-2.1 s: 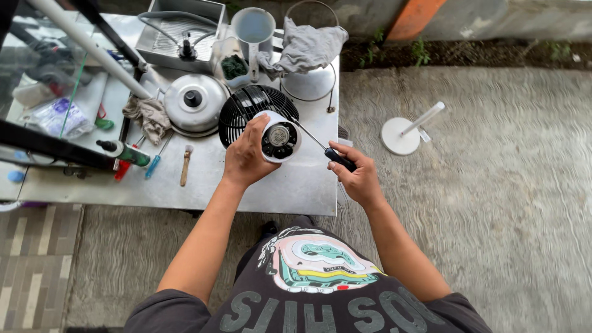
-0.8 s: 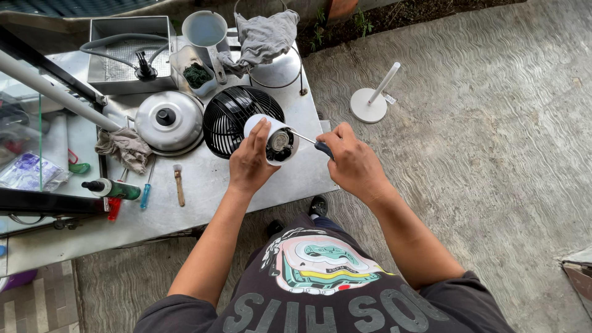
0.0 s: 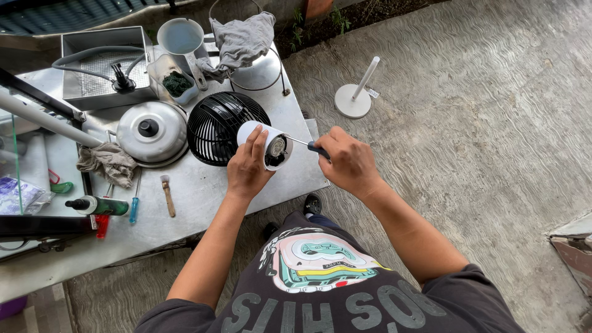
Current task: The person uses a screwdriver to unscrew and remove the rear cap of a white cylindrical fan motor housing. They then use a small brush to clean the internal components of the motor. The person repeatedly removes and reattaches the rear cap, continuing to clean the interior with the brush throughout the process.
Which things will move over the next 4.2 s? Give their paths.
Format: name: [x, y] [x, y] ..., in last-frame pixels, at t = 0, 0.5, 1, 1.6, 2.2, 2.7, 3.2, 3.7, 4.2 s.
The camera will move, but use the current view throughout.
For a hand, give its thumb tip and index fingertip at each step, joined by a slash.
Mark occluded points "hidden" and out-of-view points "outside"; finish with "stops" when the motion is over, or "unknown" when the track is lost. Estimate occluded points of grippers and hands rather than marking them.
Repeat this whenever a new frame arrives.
right hand: [322, 155]/[319, 147] [326, 156]/[320, 148] [312, 161]/[323, 149] [314, 152]/[316, 155] [317, 155]/[316, 153] [321, 148]/[317, 141] [316, 159]/[312, 135] [314, 149]/[314, 147] [318, 150]/[305, 140]

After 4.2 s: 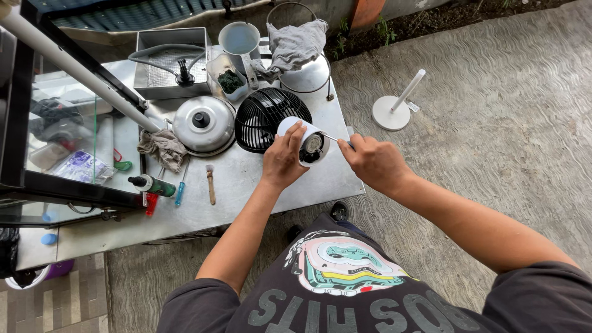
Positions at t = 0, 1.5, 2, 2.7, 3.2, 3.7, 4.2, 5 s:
fan head with white motor housing and black grille: [281, 125] [281, 124] [282, 122] [283, 121] [284, 120] [293, 123] [294, 124] [290, 132]
screwdriver with dark handle: [336, 140] [334, 141] [334, 136] [342, 140] [351, 143] [360, 137] [331, 141] [332, 145]
left hand: [313, 157]/[303, 127] [321, 170]/[304, 128] [301, 156]/[304, 126] [300, 156]/[305, 126] [304, 158]/[307, 129] [313, 159]/[299, 134] [318, 171]/[298, 160] [300, 192]/[287, 184]
right hand: [353, 152]/[342, 140] [352, 158]/[340, 140] [353, 152]/[338, 139] [343, 152]/[335, 141] [358, 157]/[347, 145] [351, 132]/[351, 137] [330, 145]/[331, 138] [318, 144]/[328, 147]

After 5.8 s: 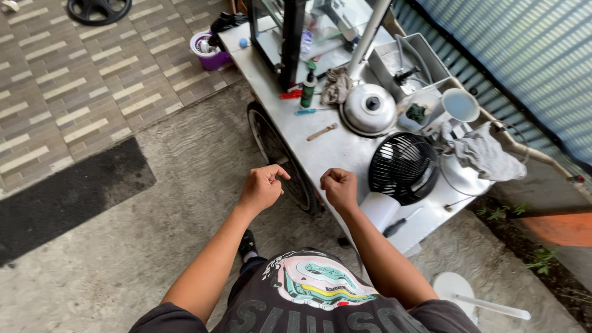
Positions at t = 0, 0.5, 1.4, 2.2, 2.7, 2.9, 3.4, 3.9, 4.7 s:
small screw: hidden hidden hidden hidden hidden hidden outside outside [356, 150]
left hand: [274, 182]/[285, 180] [226, 154]/[225, 156] [282, 35]/[277, 34] outside outside outside outside outside [355, 147]/[352, 156]
right hand: [329, 180]/[328, 189] [276, 156]/[282, 161] [336, 21]/[338, 23] outside outside outside outside outside [351, 151]/[357, 152]

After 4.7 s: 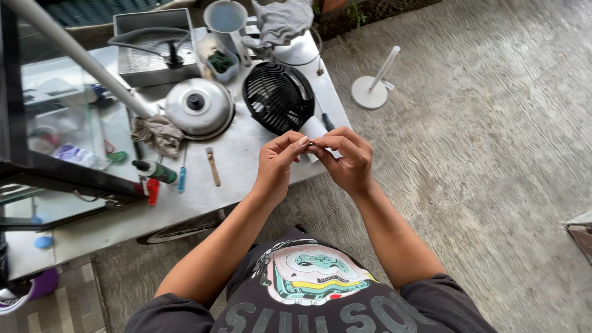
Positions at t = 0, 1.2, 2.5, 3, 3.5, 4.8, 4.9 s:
fan head with white motor housing and black grille: [287, 107] [287, 107] [287, 107] [287, 107] [287, 107] [296, 89] [297, 87]
screwdriver with dark handle: [325, 117] [325, 117] [337, 106] [340, 102] [346, 99] [343, 88] [343, 78]
small screw: [309, 142] [326, 90] [303, 105] [305, 105] [315, 101] hidden hidden
left hand: [303, 141]/[309, 146] [321, 90]/[321, 88] [300, 107]/[302, 106] [299, 105]/[302, 103] [311, 99]/[311, 98] [317, 123]/[301, 117] [313, 119]/[299, 114]
right hand: [311, 147]/[318, 141] [348, 100]/[350, 98] [355, 105]/[345, 98] [357, 100]/[346, 89] [362, 98]/[353, 85] [349, 91]/[341, 93] [351, 83]/[342, 84]

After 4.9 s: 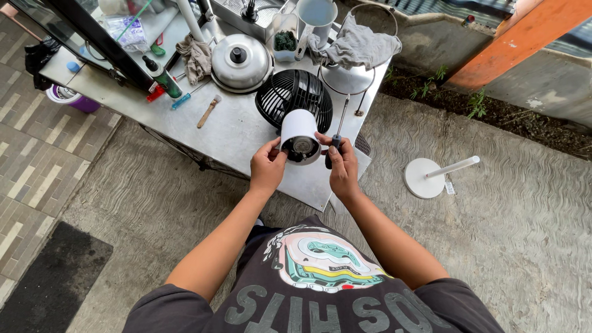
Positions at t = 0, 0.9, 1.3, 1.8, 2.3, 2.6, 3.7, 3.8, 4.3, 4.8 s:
fan head with white motor housing and black grille: [297, 114] [302, 109] [306, 109] [315, 110] [317, 111] [316, 111] [309, 108] stops
screwdriver with dark handle: [337, 138] [345, 131] [350, 142] [339, 163] [333, 167] [329, 165] [322, 168] [322, 171] [317, 171] [317, 168]
left hand: [285, 151]/[281, 138] [304, 152]/[290, 103] [313, 140]/[307, 99] [319, 143]/[320, 101] [321, 145]/[322, 104] [321, 148]/[322, 106] [321, 151]/[322, 113] stops
right hand: [333, 147]/[327, 143] [342, 140]/[335, 134] [347, 150]/[342, 142] [343, 176]/[345, 160] [334, 180]/[336, 162] [331, 178]/[333, 162] [325, 173]/[330, 168] [329, 175]/[335, 168] [320, 175]/[320, 175] [317, 176]/[325, 166]

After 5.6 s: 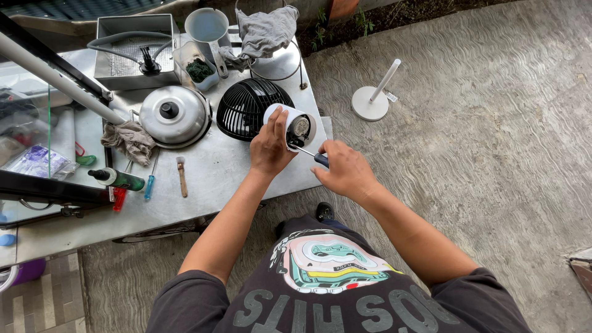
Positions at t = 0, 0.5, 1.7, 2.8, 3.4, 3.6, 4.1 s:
screwdriver with dark handle: [314, 156] [314, 157] [312, 161] [312, 161] [313, 160] [305, 155] [303, 166]
left hand: [300, 143]/[283, 112] [300, 144]/[283, 112] [297, 146]/[286, 116] [288, 146]/[287, 117] [275, 128]/[289, 134] [283, 120]/[299, 128] [279, 128]/[290, 137]
right hand: [315, 168]/[323, 153] [319, 154]/[323, 147] [314, 168]/[318, 160] [308, 168]/[301, 153] [320, 169]/[309, 152] [318, 170]/[306, 152] [300, 173]/[294, 157]

